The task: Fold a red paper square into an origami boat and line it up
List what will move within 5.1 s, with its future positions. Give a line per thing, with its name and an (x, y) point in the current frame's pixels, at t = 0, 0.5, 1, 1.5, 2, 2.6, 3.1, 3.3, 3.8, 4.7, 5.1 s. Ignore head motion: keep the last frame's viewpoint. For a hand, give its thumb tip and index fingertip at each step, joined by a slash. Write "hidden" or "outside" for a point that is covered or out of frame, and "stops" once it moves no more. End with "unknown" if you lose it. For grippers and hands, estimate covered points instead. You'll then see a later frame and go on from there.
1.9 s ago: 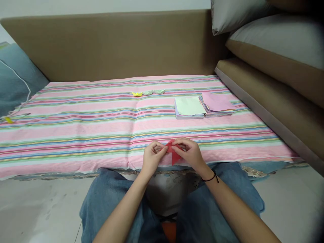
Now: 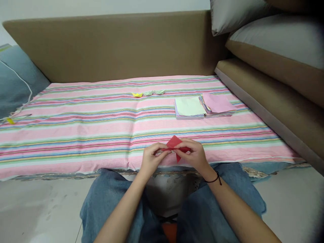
red origami paper: (176, 145) (175, 146) (175, 145) (176, 150) stops
left hand: (171, 151)/(170, 150) (171, 151)/(168, 150) (171, 150)/(167, 150) (171, 153)/(171, 154) (172, 150)/(169, 152) (173, 150)/(169, 154) (173, 150)/(168, 154) (173, 150)/(169, 154) (177, 153)/(165, 147) stops
right hand: (175, 149)/(175, 149) (175, 149)/(174, 150) (175, 149)/(173, 149) (177, 144)/(177, 142) (175, 146)/(179, 140) (174, 147)/(175, 147) (174, 146)/(182, 141) (174, 146)/(182, 141) (176, 145)/(184, 140) stops

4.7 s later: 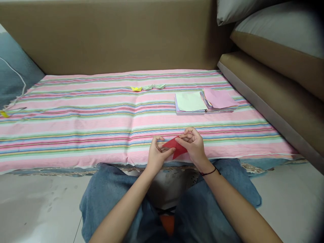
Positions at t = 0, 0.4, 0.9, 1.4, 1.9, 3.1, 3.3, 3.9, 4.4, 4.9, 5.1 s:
red origami paper: (175, 146) (176, 147) (175, 147) (177, 147) (177, 149) (178, 147) (178, 149) (170, 141) (170, 144) (172, 156) (172, 149)
left hand: (176, 149)/(163, 142) (177, 148)/(164, 143) (176, 149)/(165, 141) (173, 147)/(163, 140) (174, 150)/(166, 138) (172, 148)/(167, 139) (172, 147)/(167, 141) (167, 146)/(166, 138) (166, 141)/(167, 142) (172, 150)/(173, 146) (169, 146)/(167, 139)
right hand: (177, 139)/(186, 134) (177, 139)/(186, 134) (177, 140)/(185, 135) (178, 139)/(186, 134) (176, 141)/(185, 135) (178, 140)/(184, 133) (176, 141)/(181, 133) (176, 147)/(175, 138) (176, 143)/(175, 143) (171, 149)/(170, 143) (175, 143)/(179, 133)

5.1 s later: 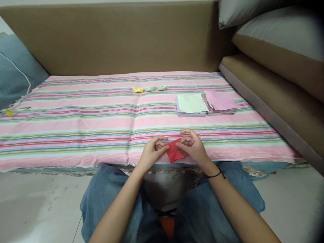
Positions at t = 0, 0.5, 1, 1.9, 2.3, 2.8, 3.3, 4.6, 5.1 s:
red origami paper: (174, 151) (172, 153) (172, 154) (173, 142) (173, 141) (175, 140) stops
left hand: (171, 147)/(168, 140) (171, 147)/(170, 148) (171, 148)/(169, 149) (173, 155)/(174, 144) (171, 148)/(171, 145) (169, 146)/(167, 145) (171, 147)/(168, 146) (169, 149)/(166, 144) (168, 144)/(166, 145)
right hand: (177, 144)/(180, 135) (173, 150)/(179, 139) (175, 147)/(181, 137) (180, 142)/(178, 141) (177, 145)/(175, 144) (178, 145)/(175, 141) (176, 145)/(177, 143) stops

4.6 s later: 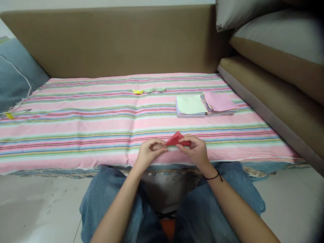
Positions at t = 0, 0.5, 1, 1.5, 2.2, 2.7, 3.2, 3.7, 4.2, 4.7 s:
red origami paper: (176, 140) (176, 140) (175, 140) (174, 141) (173, 142) (172, 143) (172, 144) (175, 143) (171, 151) (170, 145)
left hand: (169, 150)/(166, 145) (168, 146)/(165, 146) (168, 145)/(161, 146) (171, 149)/(160, 139) (170, 149)/(163, 138) (171, 149)/(162, 140) (172, 150)/(161, 142) (169, 149)/(166, 143) (169, 149)/(171, 145) (167, 145)/(165, 140)
right hand: (177, 145)/(179, 143) (176, 145)/(178, 143) (175, 145)/(177, 143) (174, 146)/(176, 145) (174, 147)/(175, 145) (172, 149)/(174, 147) (172, 148)/(182, 142) (174, 145)/(185, 139) (172, 152)/(178, 142) (171, 147)/(171, 148)

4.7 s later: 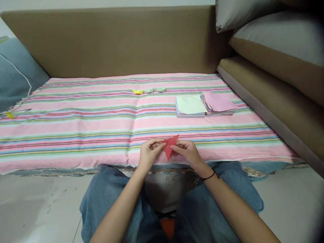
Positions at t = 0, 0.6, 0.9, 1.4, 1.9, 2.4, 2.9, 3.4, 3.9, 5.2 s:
red origami paper: (170, 145) (173, 144) (172, 143) (168, 140) (170, 142) (167, 140) (168, 141) (169, 149) (171, 148) (172, 136)
left hand: (167, 145)/(165, 140) (170, 148)/(167, 148) (169, 147)/(166, 145) (166, 145)/(159, 140) (168, 148)/(165, 140) (166, 145)/(164, 143) (166, 146)/(165, 143) (167, 142)/(167, 141) (168, 147)/(166, 145) (173, 144)/(174, 140)
right hand: (171, 147)/(171, 148) (176, 141)/(178, 147) (176, 141)/(181, 150) (175, 143)/(179, 153) (174, 145)/(173, 151) (174, 146)/(173, 148) (173, 147)/(172, 142) (178, 147)/(171, 147) (179, 146)/(173, 142) (174, 142)/(173, 138)

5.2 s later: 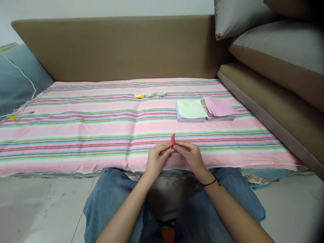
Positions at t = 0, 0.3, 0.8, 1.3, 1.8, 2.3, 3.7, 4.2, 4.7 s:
red origami paper: (173, 141) (172, 144) (176, 143) (178, 143) (179, 146) (175, 148) (171, 151) (172, 157) (167, 151)
left hand: (174, 149)/(175, 145) (171, 148)/(175, 143) (174, 155)/(176, 144) (177, 152)/(175, 142) (176, 151)/(174, 143) (172, 153)/(170, 141) (172, 151)/(167, 145) (172, 151)/(170, 148) (164, 144)/(161, 145)
right hand: (175, 147)/(174, 143) (175, 146)/(173, 143) (176, 147)/(175, 148) (178, 146)/(176, 143) (177, 147)/(176, 144) (178, 149)/(174, 142) (175, 148)/(174, 142) (173, 152)/(174, 154) (171, 153)/(171, 150)

